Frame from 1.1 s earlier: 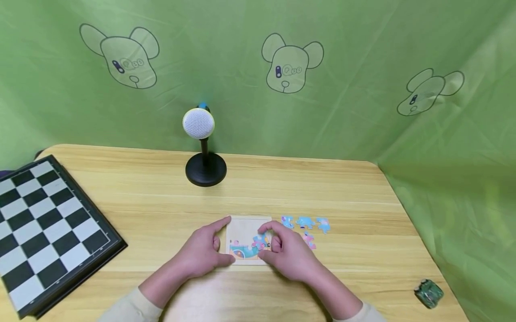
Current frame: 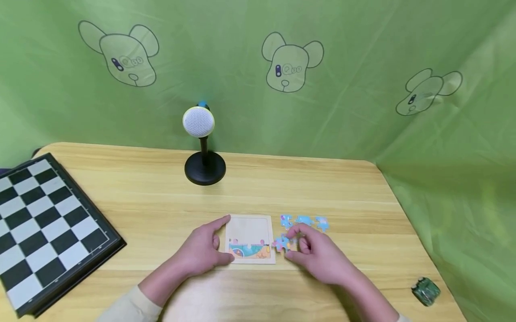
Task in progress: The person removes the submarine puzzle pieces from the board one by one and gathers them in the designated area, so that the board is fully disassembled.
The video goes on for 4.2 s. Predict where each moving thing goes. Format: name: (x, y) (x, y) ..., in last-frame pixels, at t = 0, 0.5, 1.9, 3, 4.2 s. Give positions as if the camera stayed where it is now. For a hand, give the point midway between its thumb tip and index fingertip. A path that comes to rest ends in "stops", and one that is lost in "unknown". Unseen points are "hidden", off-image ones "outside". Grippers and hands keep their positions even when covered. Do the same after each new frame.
blue and pink puzzle piece: (281, 242) (320, 240) hidden (325, 239) (325, 239)
right hand: (298, 245) (336, 241) (309, 236) (251, 247) (251, 249)

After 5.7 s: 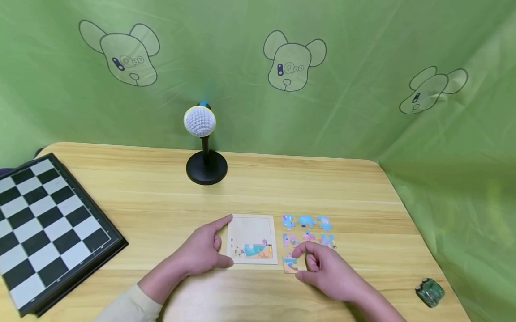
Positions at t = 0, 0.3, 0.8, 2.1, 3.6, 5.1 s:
teal edge puzzle piece: (252, 250) (252, 250) (252, 250) (249, 252) (271, 255) (307, 261)
right hand: (306, 265) (299, 259) (271, 250) (267, 250) (287, 256) (313, 255)

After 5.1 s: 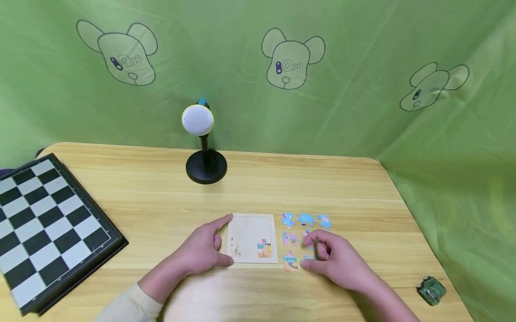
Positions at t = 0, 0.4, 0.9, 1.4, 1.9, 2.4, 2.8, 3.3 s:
orange corner puzzle piece: (264, 250) (264, 250) (263, 243) (263, 245) (296, 249) (330, 257) (336, 262) (336, 261)
right hand: (313, 254) (285, 248) (277, 242) (277, 246) (309, 250) (341, 258) stops

